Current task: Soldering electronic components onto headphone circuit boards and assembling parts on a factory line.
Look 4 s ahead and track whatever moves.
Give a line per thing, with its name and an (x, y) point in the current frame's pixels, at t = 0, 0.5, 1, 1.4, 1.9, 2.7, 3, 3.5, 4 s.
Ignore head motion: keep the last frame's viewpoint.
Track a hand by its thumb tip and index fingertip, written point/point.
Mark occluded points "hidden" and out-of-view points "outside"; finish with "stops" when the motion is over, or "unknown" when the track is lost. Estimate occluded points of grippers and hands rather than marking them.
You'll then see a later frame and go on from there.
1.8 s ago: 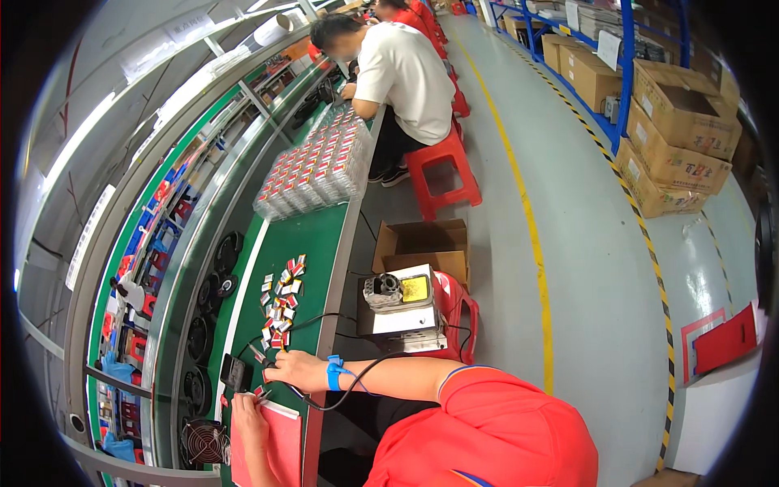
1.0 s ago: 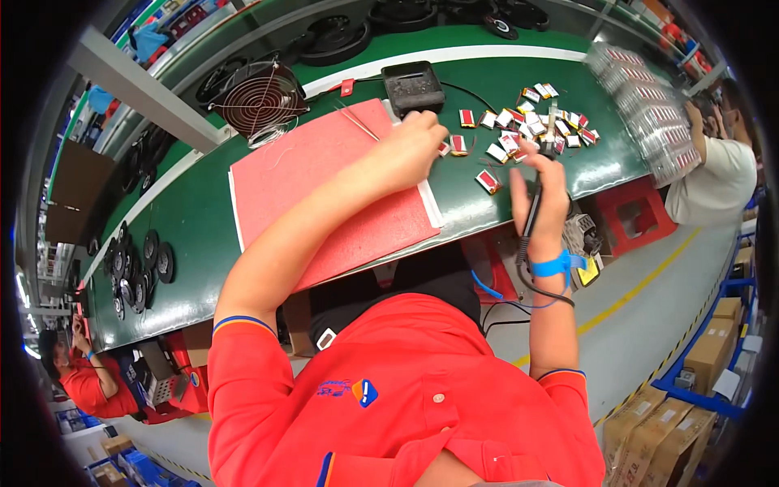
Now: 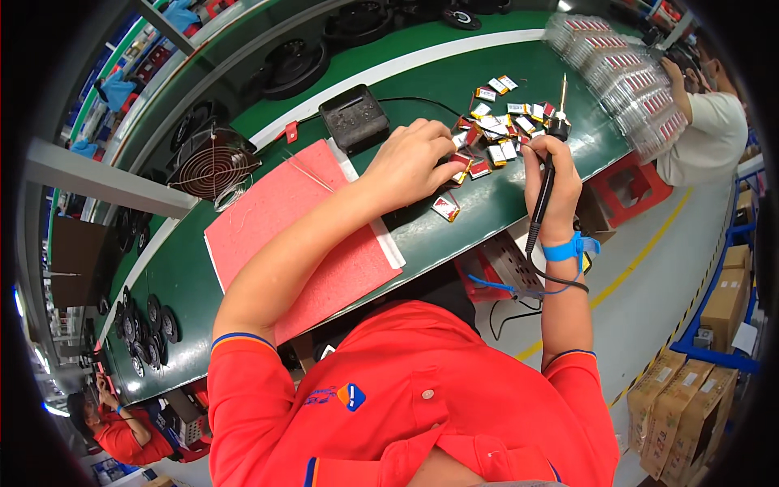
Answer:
soldering iron: (554, 146) (541, 130) (565, 100) (567, 82) (574, 90) (559, 97) (568, 118) hidden hidden
pile of small red and white batteries: (493, 136) (491, 139) (499, 133) (477, 136) (466, 160) (472, 164) (455, 160) stops
left hand: (458, 175)/(454, 147) (481, 140)/(466, 120) (512, 167)/(513, 145) (546, 149)/(554, 139) (537, 163)/(539, 129) (488, 143)/(488, 125) (311, 228)/(297, 214) (168, 336)/(163, 334) (118, 315)/(115, 315)
right hand: (527, 148)/(540, 143) (519, 139)/(528, 130) (545, 103)/(553, 95) (550, 96)/(552, 83) (558, 96)/(560, 87) (553, 102)/(549, 91) (556, 115)/(555, 101) (502, 137)/(504, 123) (397, 189)/(399, 172)

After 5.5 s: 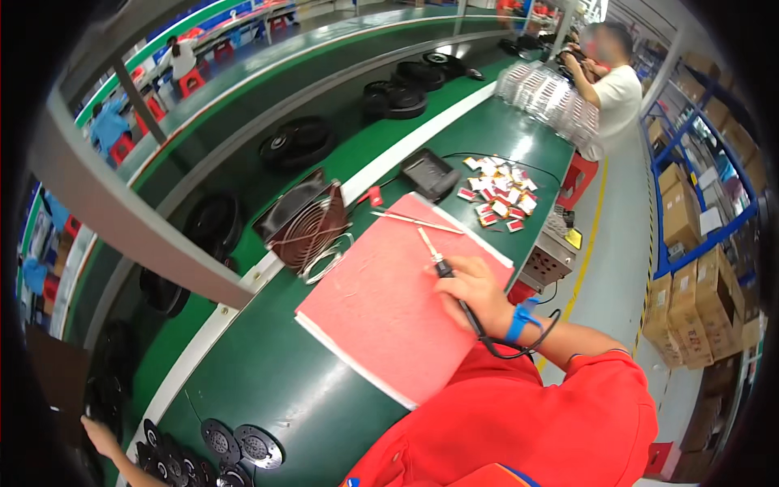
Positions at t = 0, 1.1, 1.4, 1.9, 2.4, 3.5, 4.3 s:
soldering iron: (449, 278) (459, 235) (409, 267) (428, 278) (417, 242) (397, 257) (443, 282)
black headphones with exposed circuit board: hidden (428, 319) (421, 325) (427, 327) (429, 334) (422, 339) (421, 342)
round black speaker disc: (219, 440) (219, 440) (219, 433) (219, 424) (395, 378) (395, 376) (402, 383)
left hand: (88, 416)/(80, 411) (419, 296)/(405, 294) (226, 402)/(216, 403) (190, 383)/(188, 380) (394, 297)/(391, 296) (379, 296)/(374, 296) (375, 313)/(372, 308)
right hand: (446, 294)/(439, 287) (457, 256)/(449, 255) (417, 282)/(405, 283) (430, 291)/(426, 297) (420, 287)/(413, 267) (410, 286)/(396, 275) (462, 277)/(447, 282)

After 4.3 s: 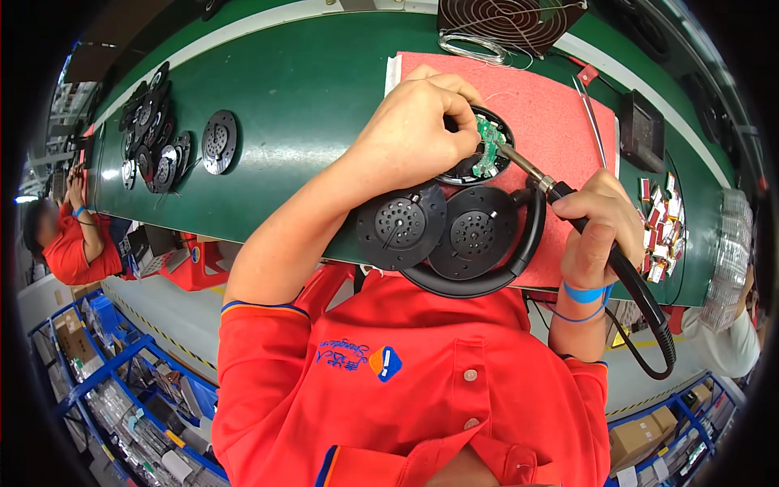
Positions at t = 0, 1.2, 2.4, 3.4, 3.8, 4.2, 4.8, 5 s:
soldering iron: (567, 198) (550, 195) (553, 197) (553, 201) (551, 197) (550, 198) stops
right hand: (596, 222)/(564, 205) (570, 205)/(548, 199) (561, 196)/(549, 200) (570, 211)/(551, 205) (554, 201)/(548, 202) (554, 202)/(546, 204) (565, 206)/(552, 207) (562, 206)/(550, 207)

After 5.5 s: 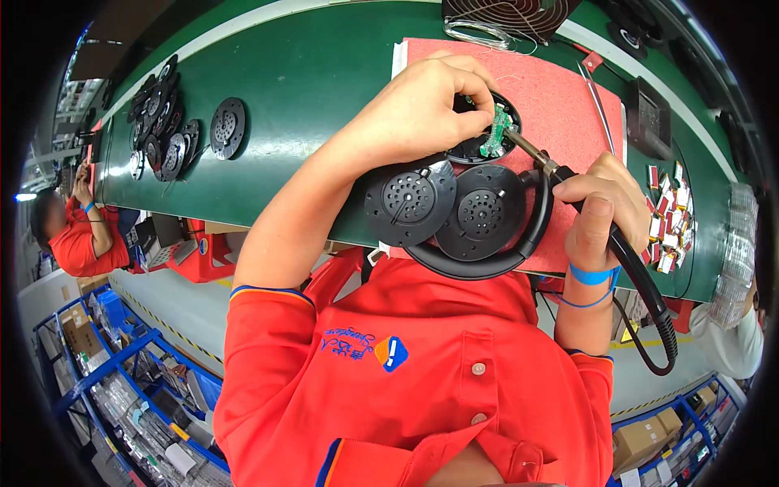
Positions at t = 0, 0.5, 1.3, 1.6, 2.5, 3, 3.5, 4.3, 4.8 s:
soldering iron: (570, 183) (573, 183) (565, 183) (561, 181) (563, 183) (560, 182) (560, 183) (553, 182) (684, 258)
left hand: (486, 121)/(482, 113) (480, 114)/(476, 109) (479, 124)/(479, 115) (478, 123)/(479, 115) (476, 125)/(477, 117) (479, 125)/(479, 118) (479, 131)/(479, 121) (475, 127)/(473, 121) (462, 130)/(466, 123)
right hand: (583, 185)/(568, 189) (587, 188)/(570, 191) (581, 193)/(562, 190) (574, 186)/(557, 188) (578, 192)/(561, 192) (575, 190)/(558, 190) (574, 190)/(558, 190) (551, 178)/(547, 189) (679, 266)/(675, 246)

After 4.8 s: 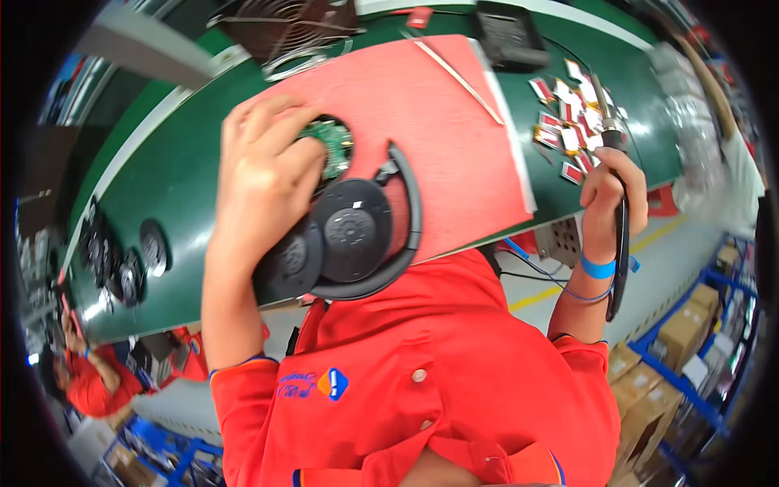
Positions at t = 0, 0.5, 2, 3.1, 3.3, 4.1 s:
soldering iron: (616, 152) (592, 164) (363, 131) (428, 61) (444, 80) (383, 163)
round black speaker disc: (290, 257) (289, 221) (242, 116) stops
small battery with yellow tape: hidden hidden (317, 207) (305, 174) (304, 163) hidden
left hand: (313, 156)/(310, 149) (323, 240)/(286, 176) (332, 199)/(333, 193) (325, 163)/(324, 159) (320, 158)/(319, 154) unknown
right hand: (613, 164)/(599, 145) (578, 178)/(584, 168) (351, 187)/(347, 179) (487, 149)/(449, 48) (544, 158)/(456, 61) (385, 152)/(395, 163)

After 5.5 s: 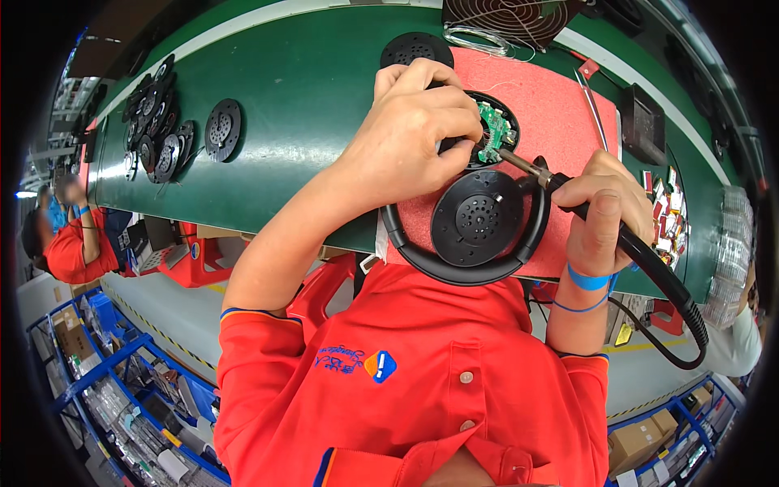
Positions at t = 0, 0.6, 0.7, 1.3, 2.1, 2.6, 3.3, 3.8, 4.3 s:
soldering iron: (566, 189) (553, 190) (552, 189) (565, 183) (548, 257) (737, 182) (719, 104) (653, 391) (637, 372)
black headphones with exposed circuit board: (471, 200) (471, 200) (471, 200) (471, 200) (488, 189) (653, 83) (652, 34) stops
left hand: (460, 141)/(467, 136) (465, 142)/(467, 140) (465, 141)/(467, 140) (467, 138)/(468, 134) (470, 139)/(467, 135) (398, 116)/(400, 114) (382, 126)/(384, 123) (363, 95)/(363, 96) (352, 67)/(349, 68)
right hand: (596, 189)/(566, 193) (569, 184)/(552, 193) (569, 184)/(551, 193) (590, 186)/(564, 189) (515, 267)/(531, 278) (700, 198)/(721, 196) (697, 109)/(708, 105) (659, 389)/(659, 386) (646, 366)/(643, 363)

